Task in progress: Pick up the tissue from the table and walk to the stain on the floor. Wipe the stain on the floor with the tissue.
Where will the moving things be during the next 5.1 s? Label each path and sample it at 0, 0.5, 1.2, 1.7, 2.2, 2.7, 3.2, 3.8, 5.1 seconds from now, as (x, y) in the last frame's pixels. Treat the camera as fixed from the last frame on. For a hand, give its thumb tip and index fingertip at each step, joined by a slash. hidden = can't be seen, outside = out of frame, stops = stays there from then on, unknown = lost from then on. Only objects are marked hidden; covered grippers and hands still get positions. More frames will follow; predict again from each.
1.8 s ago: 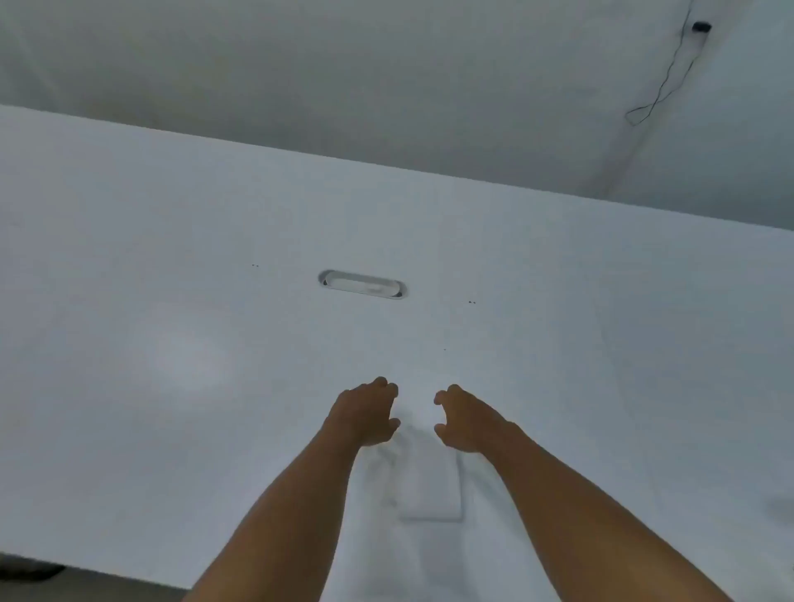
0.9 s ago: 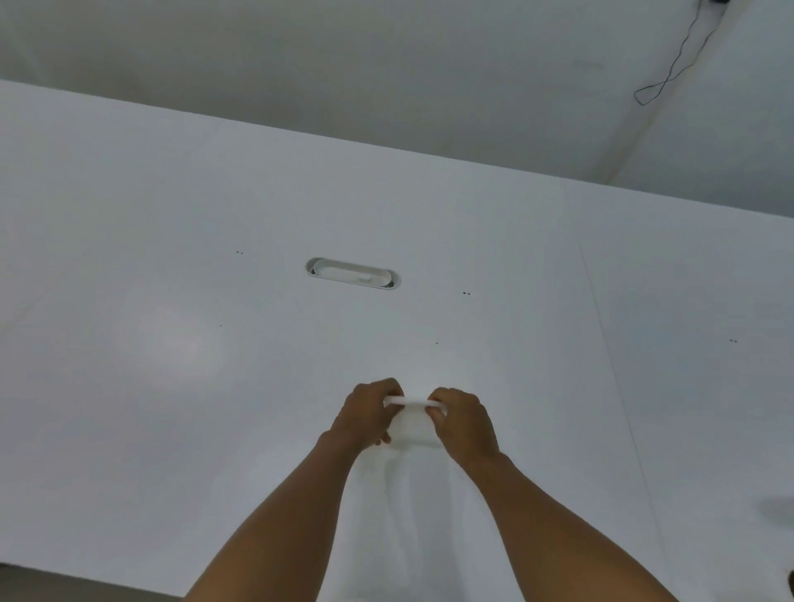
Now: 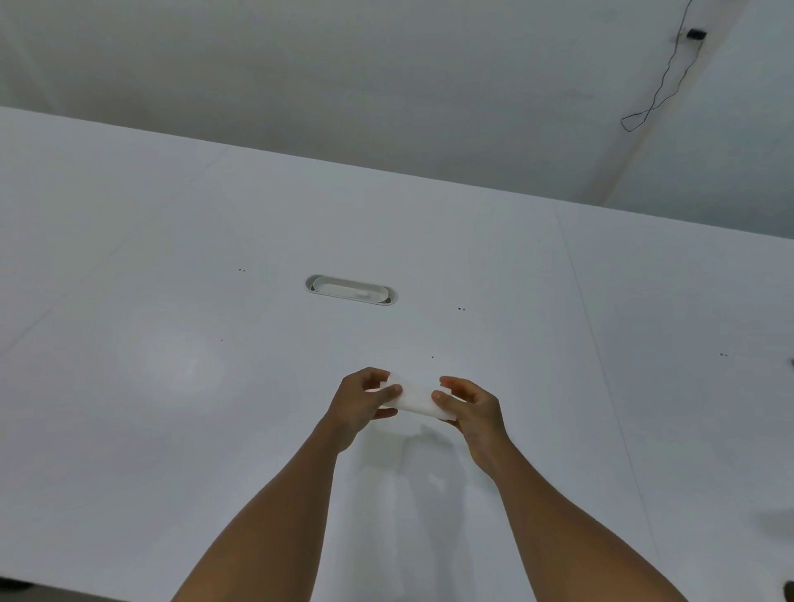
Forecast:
white paper tissue: (417, 398) (404, 423) outside outside hidden outside outside outside outside
left hand: (400, 390)/(394, 381) (383, 415)/(383, 390) outside unknown
right hand: (434, 397)/(442, 381) (423, 409)/(430, 388) outside outside unknown

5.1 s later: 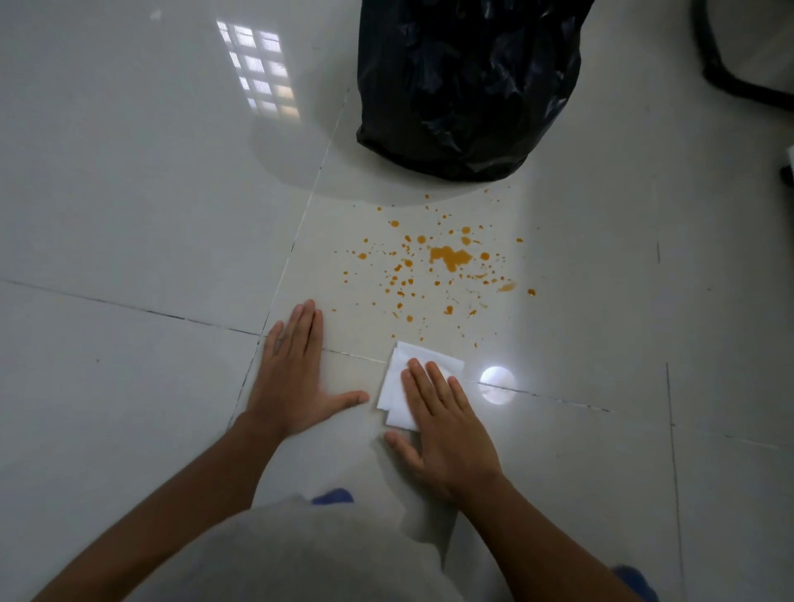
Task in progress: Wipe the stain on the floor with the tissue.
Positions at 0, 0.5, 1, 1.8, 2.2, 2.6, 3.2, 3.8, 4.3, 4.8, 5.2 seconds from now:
white paper tissue: (419, 386) (422, 387) (393, 368) (376, 349) (362, 322) (364, 320) (442, 347) (514, 303) (519, 293) (526, 254) (528, 234)
left hand: (364, 390)/(316, 312) (341, 371)/(312, 313) (345, 373)/(306, 309) (323, 360)/(306, 309) (323, 355)/(297, 301) (320, 359)/(299, 300) (342, 334)/(327, 281) (338, 311)/(319, 263) (331, 298)/(324, 254) (332, 279)/(326, 242) (347, 226)/(339, 202)
right hand: (385, 429)/(407, 367) (393, 432)/(412, 368) (362, 412)/(368, 350) (349, 384)/(347, 332) (330, 350)/(332, 300) (345, 345)/(341, 306) (433, 366)/(424, 336) (502, 324)/(505, 290) (505, 314)/(514, 277) (512, 261)/(520, 236) (513, 241)/(524, 216)

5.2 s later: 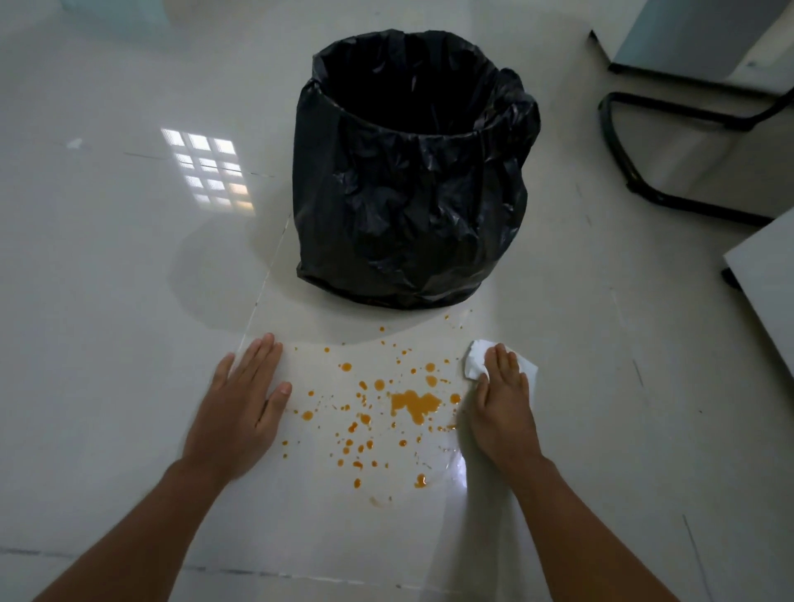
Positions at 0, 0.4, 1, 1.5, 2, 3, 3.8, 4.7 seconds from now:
white paper tissue: (500, 369) (482, 329) (480, 331) (411, 329) (336, 341) (316, 360) (307, 416) (377, 484)
left hand: (285, 383)/(276, 347) (303, 399)/(277, 348) (307, 404)/(276, 350) (308, 418)/(274, 353) (301, 495)/(249, 380) (295, 496)/(229, 395) (291, 503)/(240, 402) (306, 521)/(250, 424)
right hand: (484, 378)/(492, 346) (466, 330)/(470, 306) (464, 334)/(470, 310) (398, 334)/(397, 311) (320, 354)/(315, 326) (304, 375)/(290, 352) (303, 430)/(275, 419) (382, 508)/(345, 482)

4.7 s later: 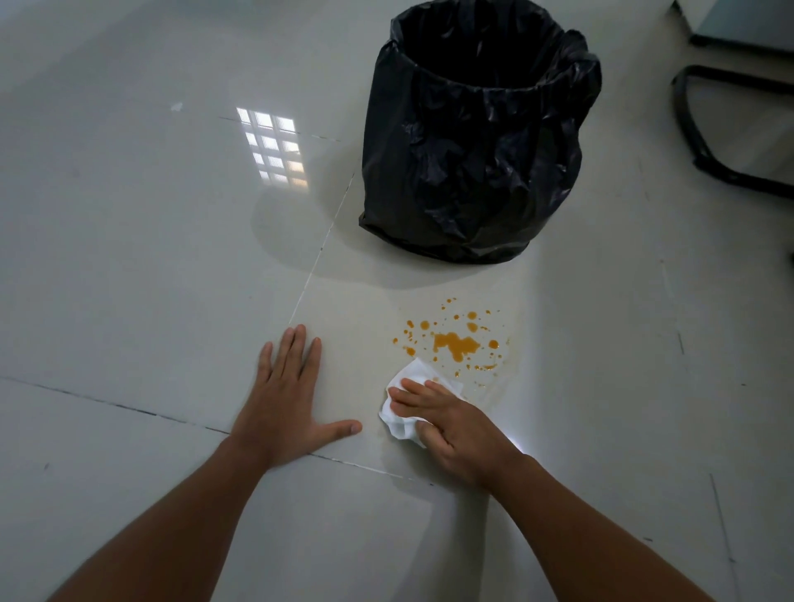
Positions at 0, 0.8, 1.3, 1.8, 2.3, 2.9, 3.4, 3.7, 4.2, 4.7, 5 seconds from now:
white paper tissue: (419, 401) (488, 427) (521, 409) (526, 350) (479, 301) (512, 349) (508, 387) (521, 377) (529, 404) (474, 306) (453, 298)
left hand: (358, 422)/(314, 344) (378, 423)/(332, 348) (395, 407)/(353, 333) (395, 411)/(353, 326) (394, 410)/(353, 328) (395, 410)/(353, 331) (395, 411)/(352, 330) (396, 410)/(353, 331) (396, 422)/(354, 332) (395, 421)/(353, 330) (389, 400)/(354, 331)
right hand: (423, 420)/(392, 397) (487, 452)/(461, 416) (513, 430)/(492, 394) (516, 358)/(507, 327) (468, 304)/(460, 284) (501, 359)/(492, 328) (481, 405)/(489, 361) (481, 389)/(510, 348) (485, 429)/(516, 377) (437, 330)/(455, 292) (445, 317)/(435, 290)

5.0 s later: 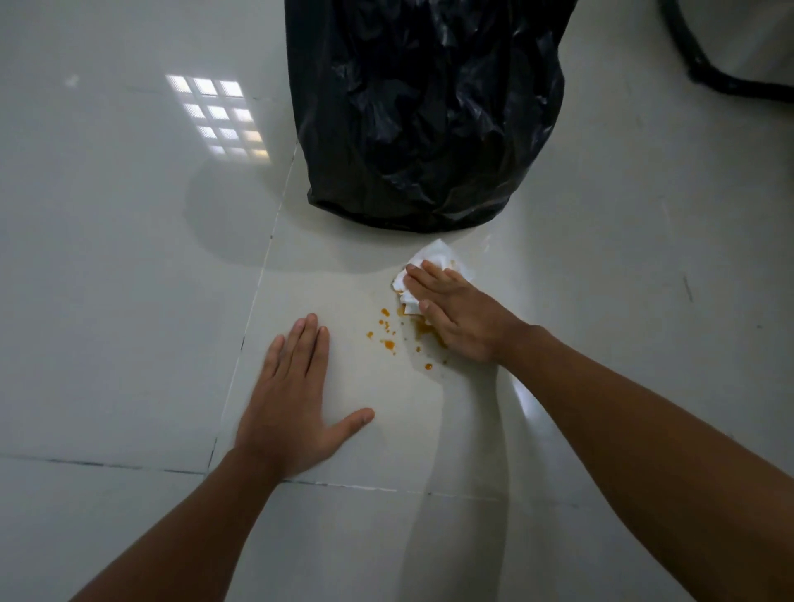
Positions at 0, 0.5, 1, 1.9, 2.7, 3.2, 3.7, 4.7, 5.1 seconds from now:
white paper tissue: (429, 277) (461, 327) (462, 347) (421, 296) (388, 348) (413, 293) (376, 349) (448, 361) (443, 364)
left hand: (369, 407)/(321, 331) (365, 400)/(321, 332) (364, 399)/(321, 333) (371, 407)/(321, 330) (372, 410)/(320, 333) (372, 408)/(320, 331) (379, 429)/(318, 331) (378, 422)/(319, 332) (378, 420)/(320, 332)
right hand: (422, 300)/(408, 270) (451, 354)/(441, 314) (452, 369)/(479, 322) (401, 325)/(408, 280) (388, 361)/(372, 339) (400, 309)/(400, 275) (374, 356)/(351, 342) (424, 398)/(424, 352) (431, 396)/(430, 354)

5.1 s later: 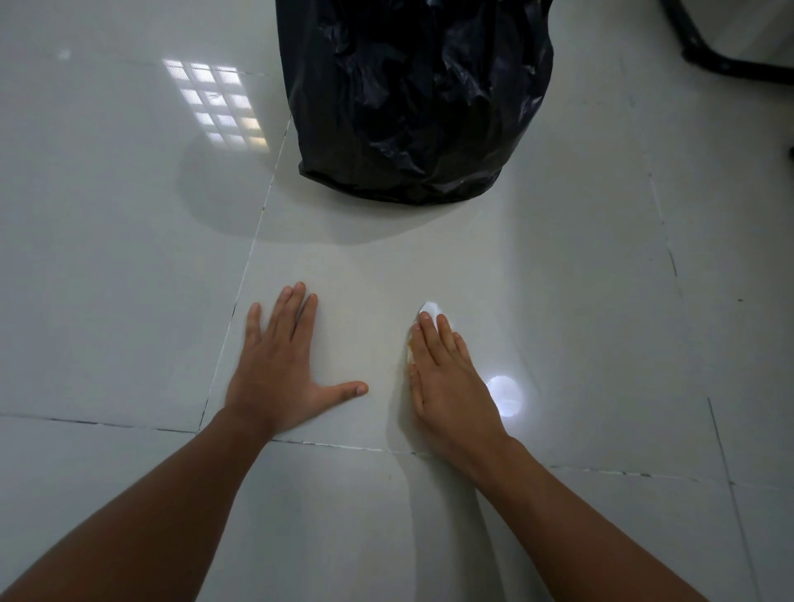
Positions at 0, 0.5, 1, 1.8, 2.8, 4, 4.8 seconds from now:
white paper tissue: (429, 331) (477, 328) (449, 340) (375, 242) (451, 264) (405, 411) (479, 321)
left hand: (364, 383)/(309, 301) (364, 383)/(309, 300) (363, 381)/(308, 299) (348, 360)/(307, 298) (345, 361)/(308, 302) (339, 364)/(308, 303) (340, 365)/(307, 304)
right hand: (417, 362)/(417, 323) (471, 354)/(461, 325) (452, 374)/(435, 348) (372, 257)/(370, 220) (461, 293)/(446, 251) (445, 452)/(391, 425) (488, 358)/(465, 303)

